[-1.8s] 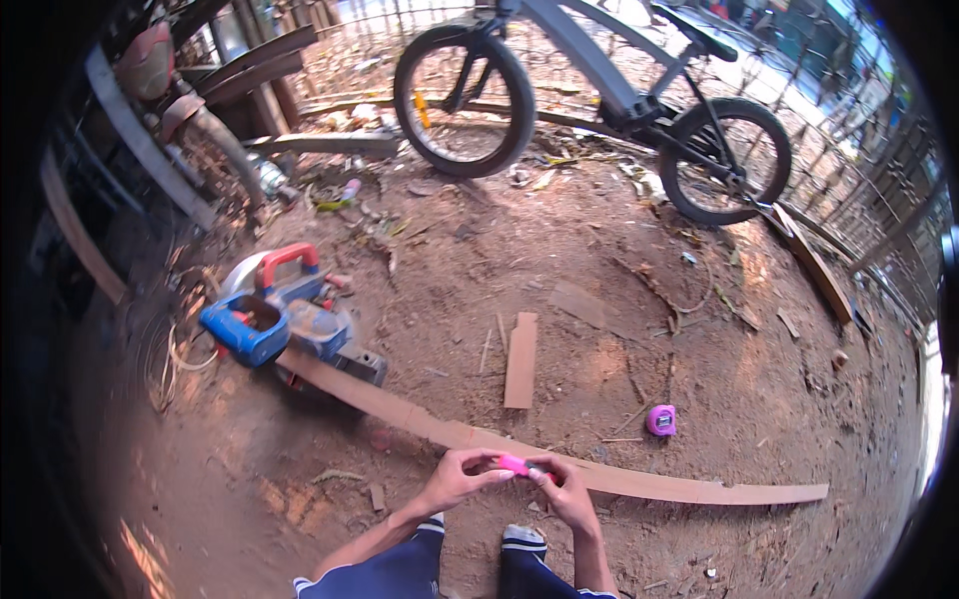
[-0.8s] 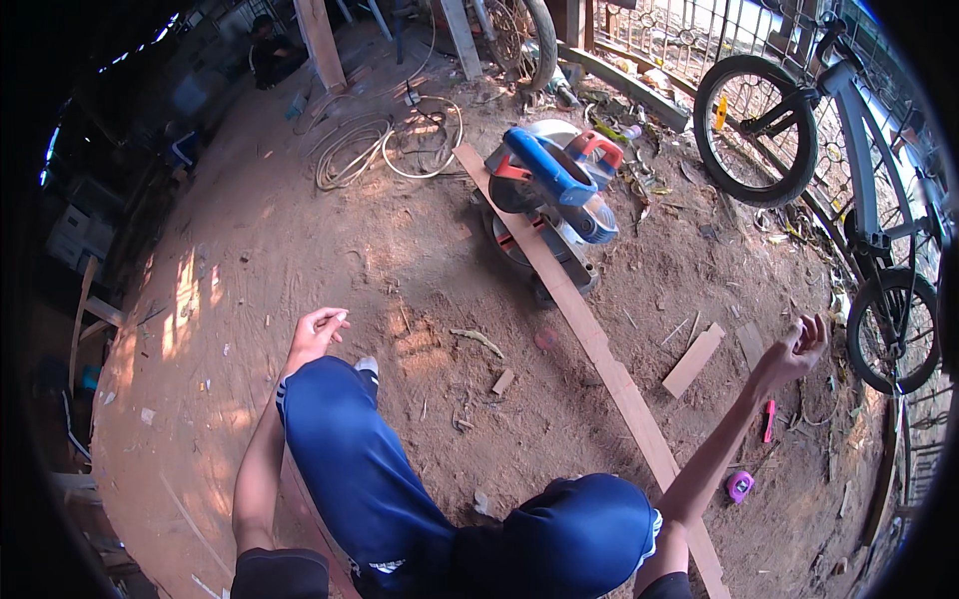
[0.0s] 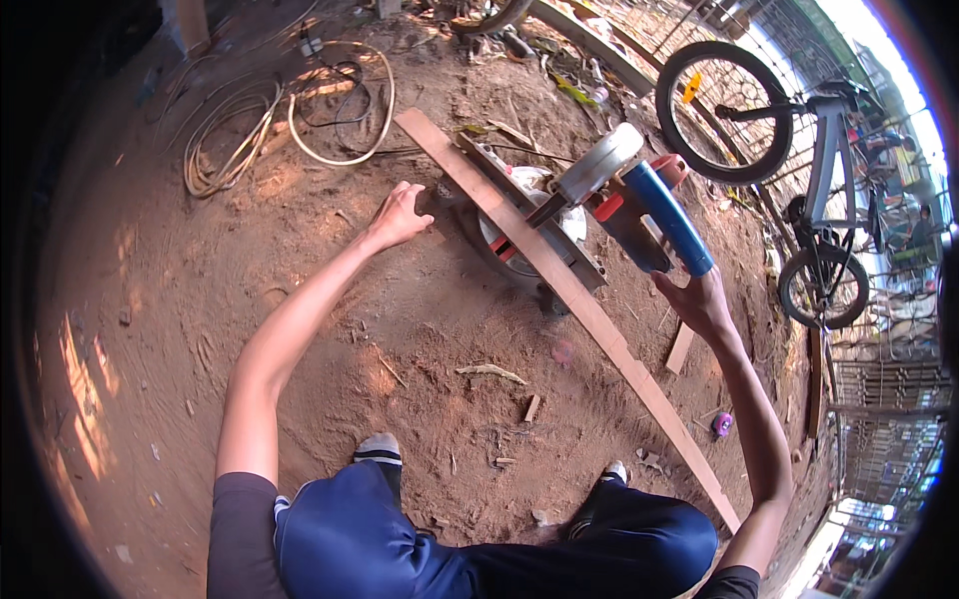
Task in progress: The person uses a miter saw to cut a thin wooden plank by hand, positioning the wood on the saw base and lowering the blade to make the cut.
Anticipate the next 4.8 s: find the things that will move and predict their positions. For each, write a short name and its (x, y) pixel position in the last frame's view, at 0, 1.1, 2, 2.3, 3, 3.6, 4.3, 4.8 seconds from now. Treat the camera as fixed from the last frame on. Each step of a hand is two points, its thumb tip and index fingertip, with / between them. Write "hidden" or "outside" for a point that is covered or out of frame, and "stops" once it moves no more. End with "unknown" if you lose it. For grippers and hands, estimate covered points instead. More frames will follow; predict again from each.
long thin wooden plank: (593, 319) (593, 319) (593, 319) (603, 335) (568, 336) (611, 393) (628, 397) (614, 393)
miter saw with blue handle: (599, 198) (573, 212) (588, 219) stops
left hand: (430, 220)/(420, 190) (396, 206)/(386, 192) (386, 379)/(390, 379) (339, 366)/(340, 367) (306, 322)/(302, 310) (433, 199)/(416, 180) (466, 201)/(441, 189) (450, 192)/(418, 156)
right hand: (654, 279)/(666, 241) (611, 276)/(635, 238) (652, 428)/(669, 392) (605, 402)/(625, 363) (586, 371)/(608, 347) (634, 426)/(654, 401) (652, 415)/(658, 390) (645, 417)/(650, 393)

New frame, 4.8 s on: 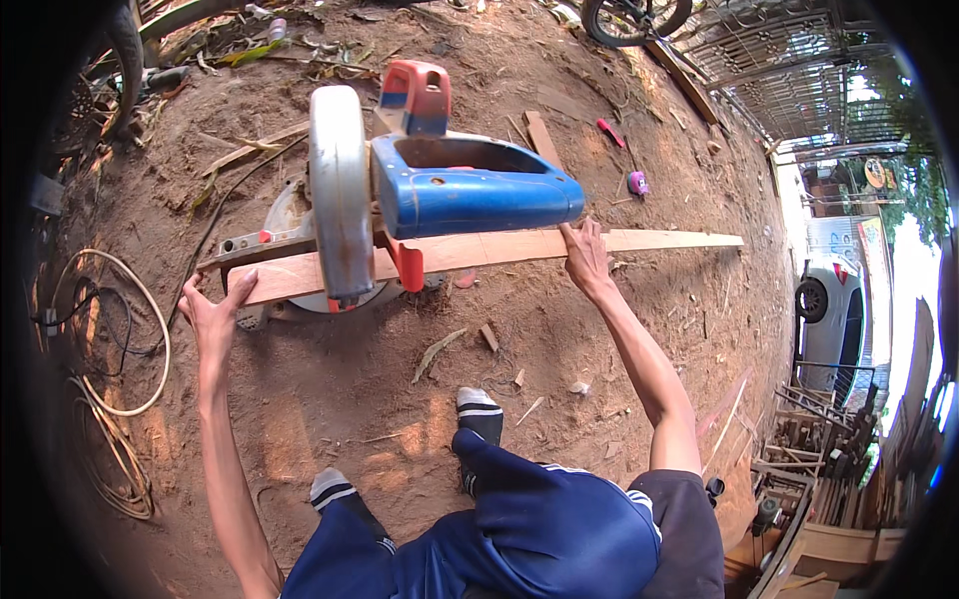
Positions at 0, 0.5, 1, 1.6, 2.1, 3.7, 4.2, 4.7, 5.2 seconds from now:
long thin wooden plank: (532, 244) (563, 237) (539, 242) (517, 252) (449, 280) (454, 286) (515, 263) (512, 266) (465, 280)
left hand: (251, 275)/(198, 275) (267, 271)/(203, 271) (307, 270)/(231, 271) (315, 294)/(313, 269) (315, 284)/(320, 268) (292, 284)/(299, 273) (301, 272)/(295, 263) (294, 275)/(294, 260) (292, 276)/(291, 261)
right hand: (578, 249)/(565, 227) (584, 241)/(577, 222) (592, 237)/(585, 222) (589, 230)/(579, 216) (558, 249)/(555, 214) (546, 239)/(544, 207) (536, 233)/(539, 202) stops

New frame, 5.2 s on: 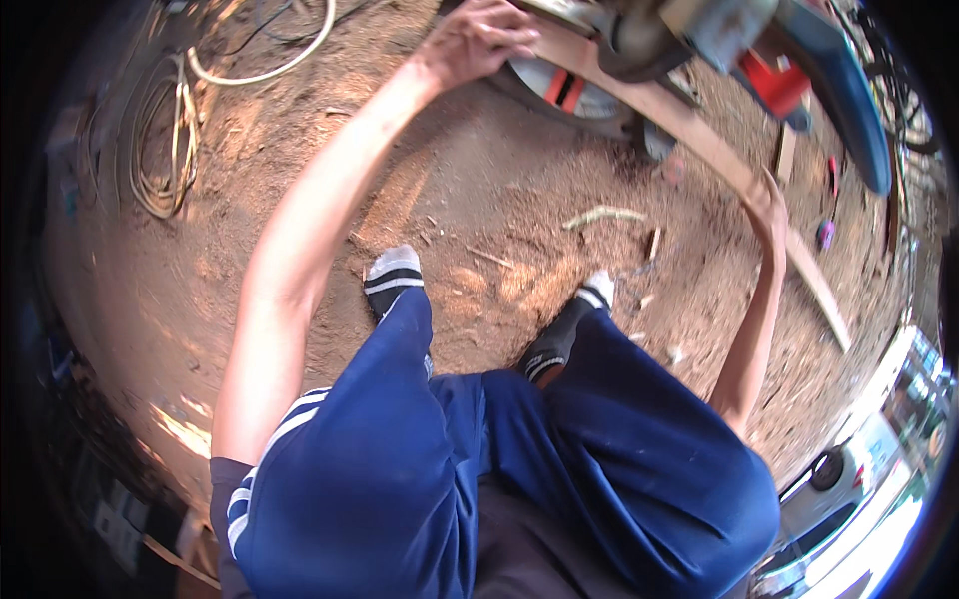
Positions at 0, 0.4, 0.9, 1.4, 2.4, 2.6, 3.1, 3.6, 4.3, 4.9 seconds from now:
long thin wooden plank: (725, 162) (721, 158) (732, 161) (806, 224) (763, 178) (762, 177) (581, 60) (799, 220) (781, 201) (783, 197)
miter saw with blue handle: (697, 45) (697, 45) (708, 35) (711, 41) (719, 24) (718, 26) (693, 52) (677, 69) (669, 78) (668, 76)
left hand: (515, 44)/(524, 32) (539, 58)/(545, 41) (544, 65)/(551, 46) (540, 65)/(549, 49) (533, 64)/(542, 48) (537, 62)/(545, 48) (538, 66)/(545, 47) (542, 70)/(549, 50) (537, 65)/(546, 46) (538, 64)/(541, 44)

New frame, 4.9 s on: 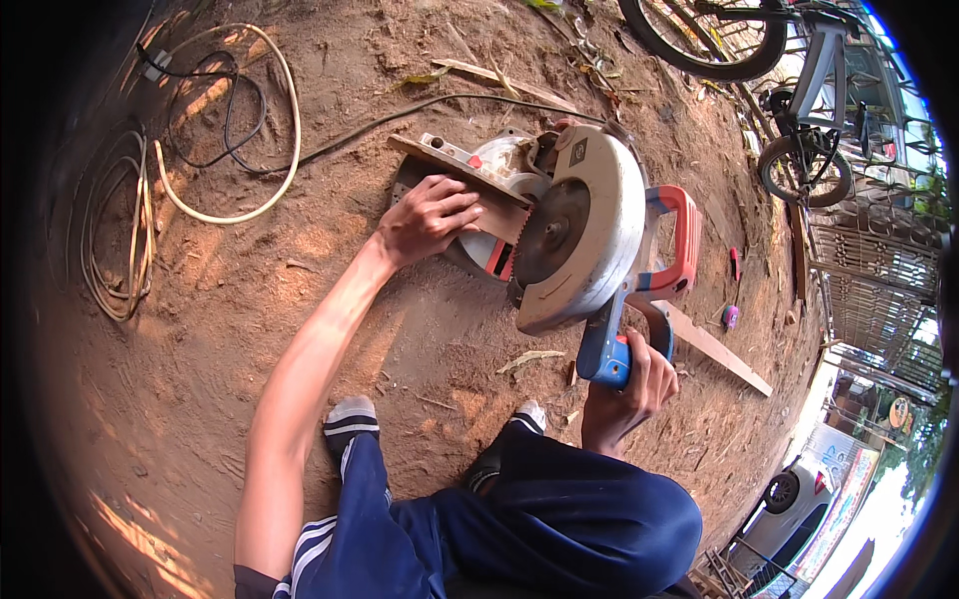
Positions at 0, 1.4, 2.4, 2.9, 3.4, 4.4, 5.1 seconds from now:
long thin wooden plank: (682, 326) (672, 313) (668, 310) (672, 313) (710, 342) (646, 306) (648, 304)
miter saw with blue handle: (587, 240) (589, 237) (581, 239) (583, 236) (633, 238) (642, 214) (635, 218)
left hand: (474, 227)/(479, 209) (465, 229)/(457, 215) (463, 224)/(466, 207) (462, 225)/(471, 207) stops
right hand: (610, 351)/(632, 332) (594, 355)/(615, 333) (587, 356)/(610, 333) (588, 354)/(610, 331) (615, 341)/(683, 293) (673, 298)/(711, 248) (685, 291)/(706, 271)

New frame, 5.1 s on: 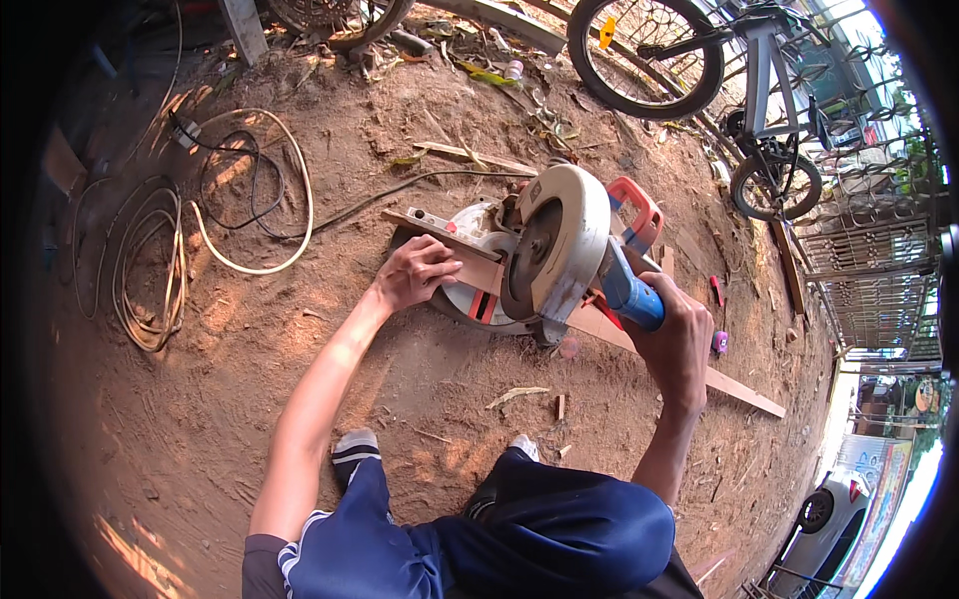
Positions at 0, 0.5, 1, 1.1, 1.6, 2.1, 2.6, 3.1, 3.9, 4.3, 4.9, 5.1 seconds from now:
long thin wooden plank: (616, 332) (614, 333) (614, 332) (614, 332) (699, 375) (691, 370) (674, 360) (662, 355) (648, 348) stops
miter saw with blue handle: (571, 252) (572, 253) (570, 253) (568, 253) (563, 264) (559, 267) (557, 270) (555, 272) (550, 274) stops
right hand: (625, 305)/(640, 284) (629, 304)/(644, 286) (630, 307)/(644, 284) (627, 309)/(641, 285) (612, 338)/(625, 306) (612, 346)/(618, 321) (599, 359)/(606, 332) (589, 358)/(596, 341) (579, 370)/(589, 345) (572, 369)/(585, 350) stops

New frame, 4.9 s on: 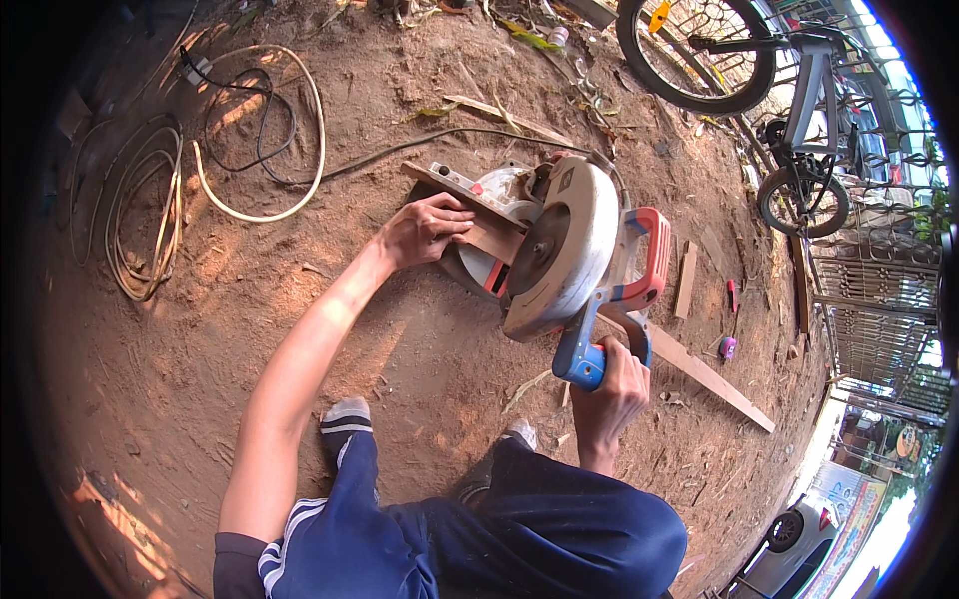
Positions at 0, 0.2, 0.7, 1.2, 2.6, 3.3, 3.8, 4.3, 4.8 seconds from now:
left hand: (462, 237)/(468, 227) (464, 239)/(469, 228) (464, 239)/(470, 226) (454, 250)/(463, 238) (431, 258)/(466, 231) stops
right hand: (586, 360)/(604, 342) (586, 362)/(602, 344) (585, 357)/(601, 342) (579, 368)/(590, 355) (576, 357)/(584, 342) stops

